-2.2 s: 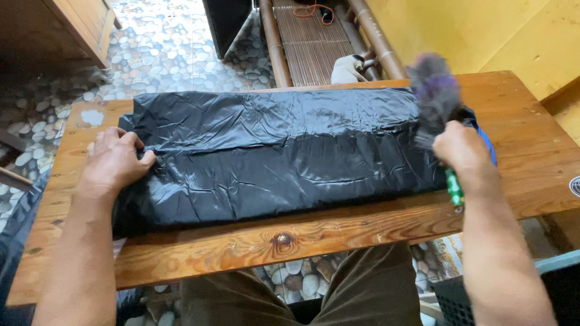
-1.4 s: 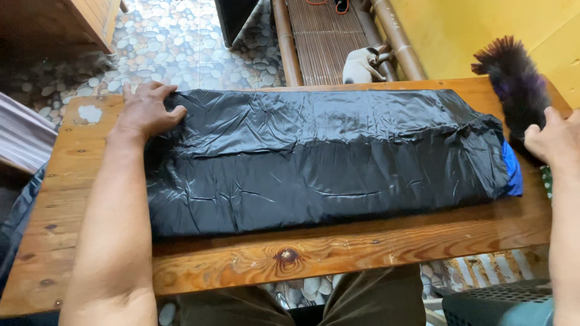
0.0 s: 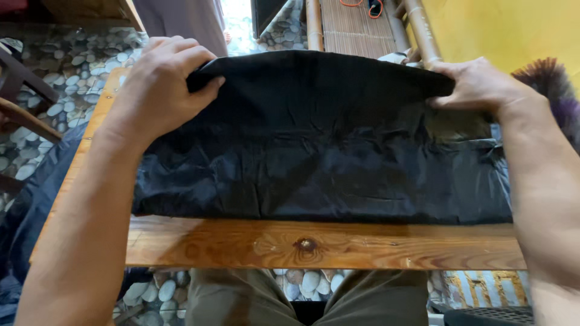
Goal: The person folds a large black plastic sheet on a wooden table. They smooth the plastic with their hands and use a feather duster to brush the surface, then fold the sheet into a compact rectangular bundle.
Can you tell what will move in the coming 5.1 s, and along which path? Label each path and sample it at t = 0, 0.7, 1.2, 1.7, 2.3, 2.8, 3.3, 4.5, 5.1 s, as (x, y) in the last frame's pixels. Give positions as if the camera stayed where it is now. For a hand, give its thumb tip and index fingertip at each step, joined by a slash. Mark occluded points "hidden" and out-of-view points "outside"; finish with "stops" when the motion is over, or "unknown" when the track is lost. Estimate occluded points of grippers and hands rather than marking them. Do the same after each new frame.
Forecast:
black plastic sheet with blue trim: (317, 145) (325, 164) (336, 176) (331, 173) (335, 178) (330, 184) stops
feather duster with green handle: (557, 109) (557, 109) (557, 109) (557, 109) (557, 109) (557, 109) outside (184, 232) (516, 237)
left hand: (219, 78)/(208, 70) (168, 200)/(181, 196) (192, 252)/(195, 215) (328, 224)/(330, 170) (300, 223)/(287, 172) (217, 229)/(192, 190) (217, 226)/(195, 192) (189, 237)/(185, 198) (197, 224)/(180, 190)
right hand: (433, 104)/(425, 76) (519, 195)/(497, 167) (457, 241)/(423, 209) (440, 243)/(413, 206) (452, 242)/(438, 216) unknown

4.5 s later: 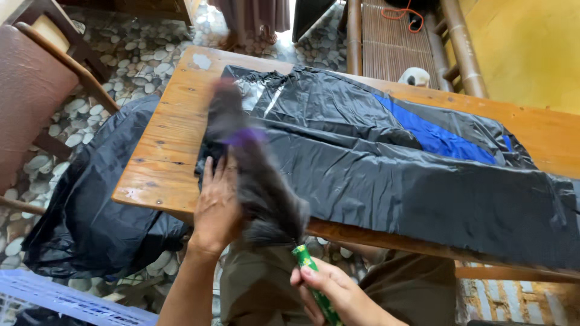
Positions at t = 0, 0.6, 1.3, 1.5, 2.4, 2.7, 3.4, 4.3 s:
black plastic sheet with blue trim: (376, 165) (376, 165) (376, 165) (376, 165) (376, 165) (404, 160) (411, 139) (377, 140)
feather duster with green handle: (258, 181) outside outside outside outside stops
left hand: (244, 198)/(247, 161) (257, 185)/(245, 153) (255, 184)/(245, 152) (254, 185)/(244, 152) (229, 194)/(243, 162) (229, 175)/(245, 158) (250, 70)/(232, 24) (281, 102)/(260, 85)
right hand: (304, 271)/(294, 282) (533, 272)/(497, 258) outside outside outside (541, 285)/(538, 221) outside (464, 144)/(471, 129)

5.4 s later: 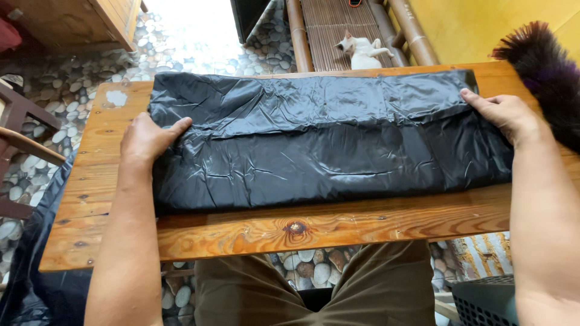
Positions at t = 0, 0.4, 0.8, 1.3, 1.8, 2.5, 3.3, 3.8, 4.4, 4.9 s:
black plastic sheet with blue trim: (326, 138) (323, 145) (317, 152) (311, 146) (309, 75) (310, 155) (312, 147) stops
feather duster with green handle: (553, 81) (553, 81) (553, 81) (553, 81) (553, 81) (553, 81) (553, 81) (553, 81) (365, 94) (97, 208)
left hand: (190, 120)/(152, 126) (183, 126)/(172, 136) (162, 134)/(161, 135) (152, 127)/(152, 118) (118, 139)/(102, 111) (192, 164)/(186, 130) (277, 210)/(266, 167) (284, 213)/(272, 185) (278, 207)/(265, 187) (265, 198)/(259, 190)
right hand: (461, 92)/(469, 114) (462, 85)/(452, 109) (468, 102)/(457, 117) (467, 117)/(461, 107) (524, 34)/(512, 71) (469, 110)/(465, 91) (424, 125)/(430, 108) unknown

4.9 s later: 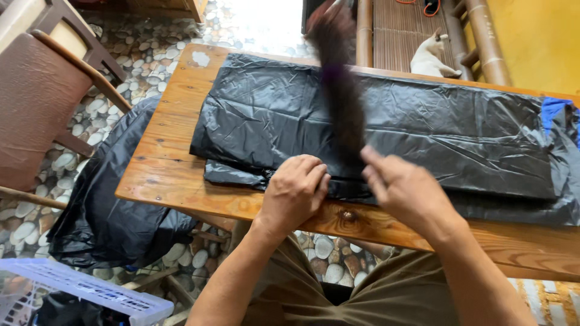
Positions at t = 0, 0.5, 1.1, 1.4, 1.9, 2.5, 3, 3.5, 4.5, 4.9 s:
feather duster with green handle: (344, 109) (387, 152) outside (448, 163) (382, 172) (334, 189) outside (456, 159) outside outside
left hand: (331, 178)/(325, 169) (270, 159)/(258, 146) (270, 162)/(259, 150) (269, 162)/(259, 150) (268, 159)/(245, 138) (267, 160)/(240, 134) (277, 166)/(255, 144) (277, 167)/(254, 146) (282, 169)/(265, 148) (313, 200)/(305, 171)
right hand: (366, 173)/(360, 152) (366, 238)/(365, 205) (499, 248)/(504, 247) (428, 254)/(421, 235) (372, 269)/(366, 233) (348, 277)/(334, 238) outside (441, 234)/(431, 218) outside outside

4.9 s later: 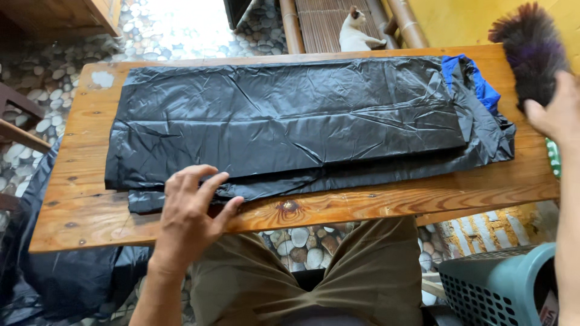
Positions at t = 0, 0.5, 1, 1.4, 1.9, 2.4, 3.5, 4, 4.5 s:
black plastic sheet with blue trim: (306, 127) (306, 127) (310, 122) (310, 122) (300, 124) (298, 124) (293, 124) stops
feather duster with green handle: (536, 72) (506, 93) stops
left hand: (241, 201)/(225, 175) (270, 219)/(256, 190) (261, 211)/(246, 182) (243, 206)/(227, 174) (207, 202)/(203, 180) (199, 168)/(194, 156) (209, 200)/(199, 193) (206, 208)/(196, 188) (216, 208)/(198, 179)
right hand: (527, 104)/(545, 79) (343, 162)/(324, 135) (344, 96)/(342, 89) (346, 83)/(346, 74) (344, 95)/(340, 86) (342, 100)/(339, 92) (293, 138)/(287, 142) (277, 160)/(286, 156) (279, 139)/(288, 137)

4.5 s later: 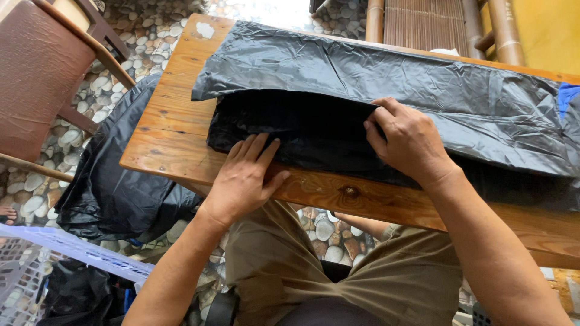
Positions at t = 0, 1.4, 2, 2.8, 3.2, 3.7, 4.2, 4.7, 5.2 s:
black plastic sheet with blue trim: (385, 110) (393, 116) (393, 116) (393, 116) (387, 122) (397, 121) (399, 126) (428, 120) (428, 120)
left hand: (287, 174)/(278, 141) (297, 160)/(291, 138) (308, 165)/(298, 140) (415, 172)/(437, 136) (455, 149)/(459, 143) (478, 87)/(458, 93) (494, 102)/(473, 103) (446, 189)/(458, 146) (270, 144)/(244, 108)
right hand: (367, 123)/(376, 123) (435, 159)/(442, 136) outside outside outside/(563, 203) (510, 249)/(497, 228) (516, 230)/(506, 227) (571, 227)/outside (414, 228)/(409, 195)

